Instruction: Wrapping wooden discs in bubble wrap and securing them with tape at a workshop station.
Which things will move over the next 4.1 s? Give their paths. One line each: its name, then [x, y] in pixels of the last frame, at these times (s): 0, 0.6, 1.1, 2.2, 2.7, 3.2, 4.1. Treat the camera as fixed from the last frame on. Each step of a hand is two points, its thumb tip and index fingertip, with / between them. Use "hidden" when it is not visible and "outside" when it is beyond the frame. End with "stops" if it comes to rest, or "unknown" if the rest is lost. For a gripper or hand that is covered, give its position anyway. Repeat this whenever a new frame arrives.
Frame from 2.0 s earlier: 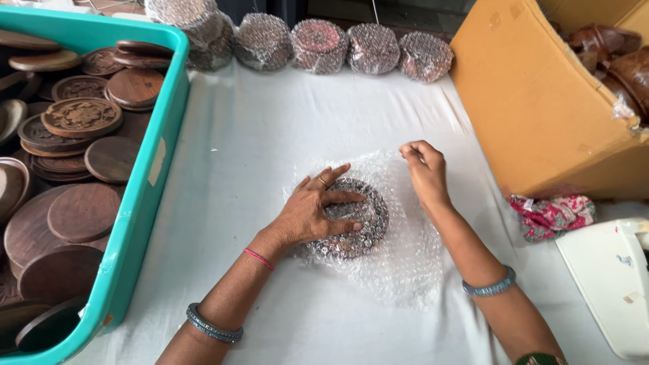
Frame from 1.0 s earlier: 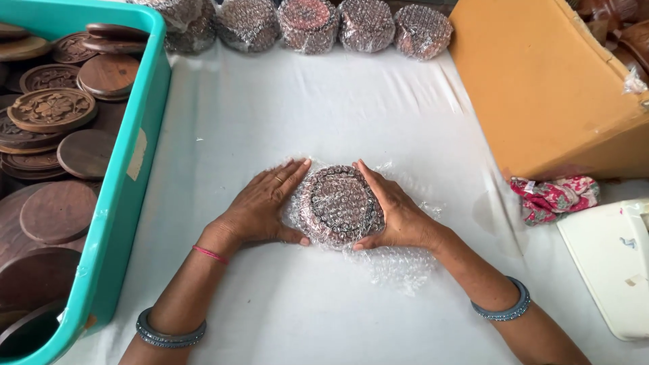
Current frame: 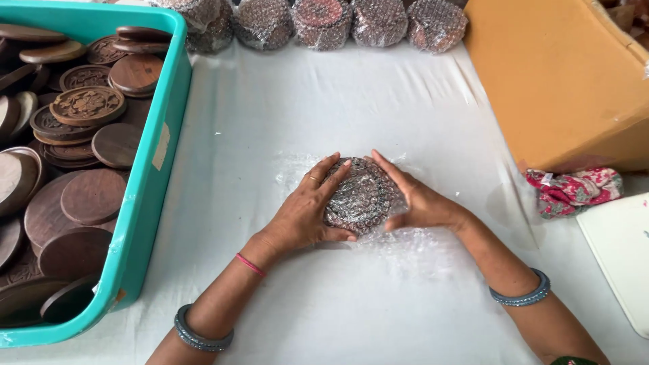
clear bubble wrap sheet: [365, 206] [365, 205] [366, 206] [366, 193] [369, 202] stops
left hand: [354, 251]/[348, 163] [354, 224]/[350, 171] [354, 221]/[349, 172] [334, 253]/[322, 159] [340, 246]/[319, 165] [317, 176]/[302, 162] [346, 241]/[349, 169]
right hand: [385, 238]/[376, 152] [372, 234]/[367, 158] [372, 236]/[364, 160] [399, 227]/[390, 147] [392, 218]/[393, 150] [345, 242]/[359, 168] [355, 242]/[368, 166]

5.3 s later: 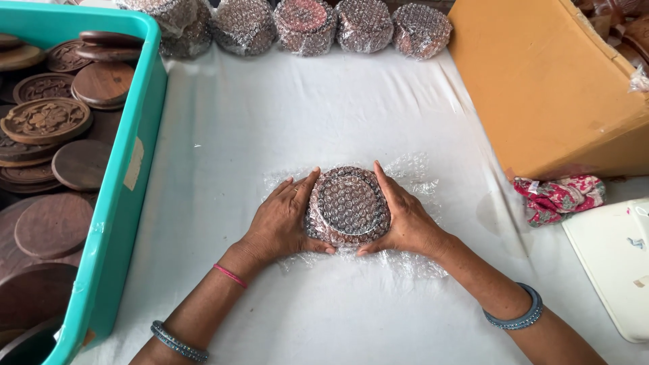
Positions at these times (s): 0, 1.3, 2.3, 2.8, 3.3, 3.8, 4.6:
clear bubble wrap sheet: [357, 213] [369, 209] [371, 220] [355, 217] [359, 219] [353, 218] [361, 221]
left hand: [333, 262]/[316, 169] [305, 182]/[317, 218] [287, 164]/[293, 173] [340, 197]/[339, 196] [356, 247]/[352, 230] [314, 229]/[317, 206] [360, 207]/[370, 198]
right hand: [360, 258]/[378, 162] [416, 175]/[396, 178] [428, 168]/[422, 169] [355, 231]/[354, 197] [390, 203]/[383, 198] [361, 214]/[344, 196] [365, 212]/[350, 189]

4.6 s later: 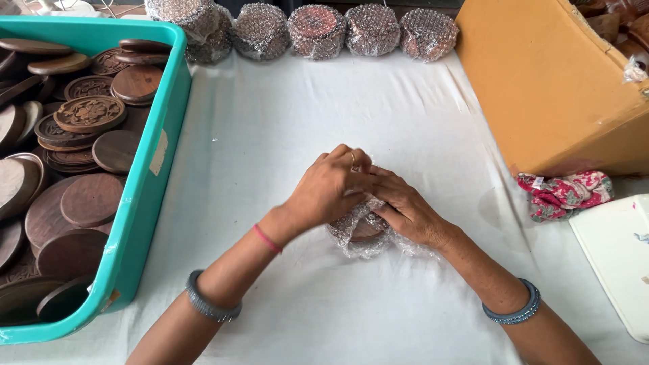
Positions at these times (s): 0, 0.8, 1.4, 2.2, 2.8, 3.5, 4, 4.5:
round wooden disc: [359, 208] [360, 205] [362, 202] [365, 198] [358, 199] [366, 198] stops
clear bubble wrap sheet: [365, 213] [364, 207] [366, 206] [364, 205] [358, 202] [372, 204] [384, 208] [380, 211]
left hand: [364, 199]/[373, 190] [332, 214]/[336, 190] [364, 203]/[369, 175] [366, 202]/[370, 174] [366, 204]/[371, 176] [377, 225]/[371, 180] stops
right hand: [370, 205]/[357, 184] [366, 195]/[369, 184] [390, 219]/[396, 205] [386, 229]/[395, 228] [355, 229]/[362, 225] [409, 241]/[420, 199] [482, 218]/[478, 193] [415, 264]/[435, 199]

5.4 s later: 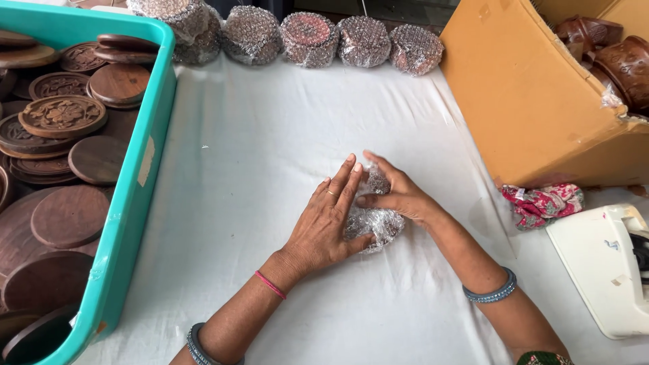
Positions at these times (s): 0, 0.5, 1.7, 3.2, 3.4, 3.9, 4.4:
round wooden disc: [365, 209] [364, 204] [365, 210] [355, 200] [349, 198] [353, 197] [344, 204]
clear bubble wrap sheet: [368, 212] [364, 204] [365, 210] [355, 200] [349, 198] [353, 197] [344, 204]
left hand: [372, 241]/[362, 165] [367, 238]/[338, 171] [370, 238]/[352, 174] [347, 220]/[364, 190] [343, 201]/[354, 183] [365, 217]/[326, 167] [337, 202]/[327, 168]
right hand: [358, 203]/[369, 147] [358, 192]/[360, 157] [362, 186]/[363, 149] [369, 201]/[382, 171] [364, 200]/[374, 168] [369, 201]/[378, 171] [357, 218]/[366, 182]

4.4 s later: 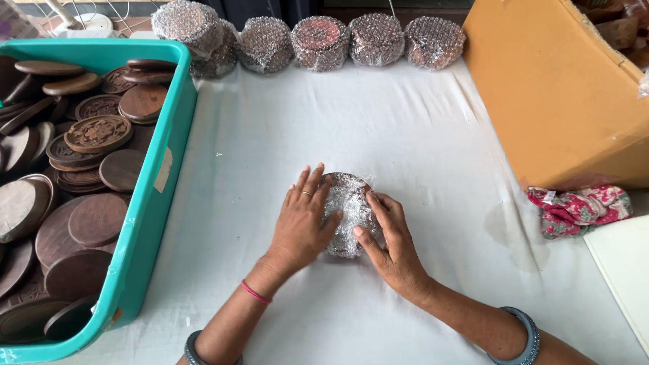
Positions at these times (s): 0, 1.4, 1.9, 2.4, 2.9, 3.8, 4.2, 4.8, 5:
left hand: [340, 213]/[330, 178] [352, 220]/[350, 207] [344, 216]/[334, 189] [347, 216]/[325, 180] [347, 225]/[327, 196] [342, 227]/[323, 189] [347, 228]/[325, 192] [351, 232]/[339, 222] [352, 233]/[341, 224]
right hand: [357, 230]/[368, 192] [379, 194]/[371, 190] [367, 208]/[366, 200] [364, 207]/[342, 202] [365, 207]/[343, 204] [338, 236]/[338, 208] [336, 207]/[347, 197] [345, 195]/[345, 178] [382, 175]/[375, 164]

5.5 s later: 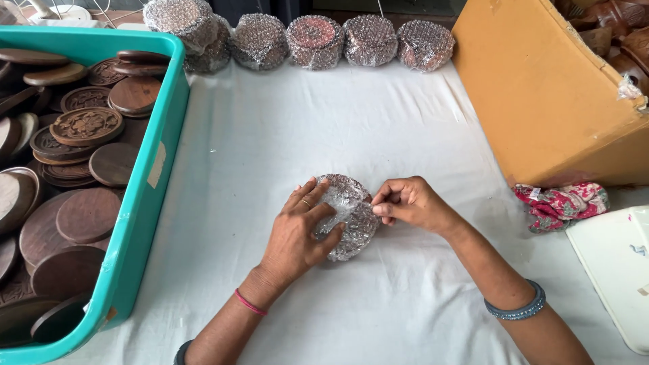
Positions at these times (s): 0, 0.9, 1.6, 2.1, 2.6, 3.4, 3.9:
round wooden disc: [341, 217] [334, 217] [334, 217] [339, 216] [341, 218] [339, 216] [323, 216]
clear bubble wrap sheet: [343, 217] [334, 217] [334, 217] [339, 216] [344, 218] [341, 216] [324, 217]
left hand: [340, 226]/[332, 216] [338, 229]/[332, 197] [339, 229]/[325, 193] [341, 227]/[327, 200] [343, 228]/[329, 203] [337, 228]/[329, 201] [322, 230]/[311, 205]
right hand: [375, 210]/[375, 209] [359, 207]/[338, 197] [345, 216]/[334, 199] [355, 206]/[346, 185] [382, 189]/[374, 168] [431, 206]/[428, 198] outside

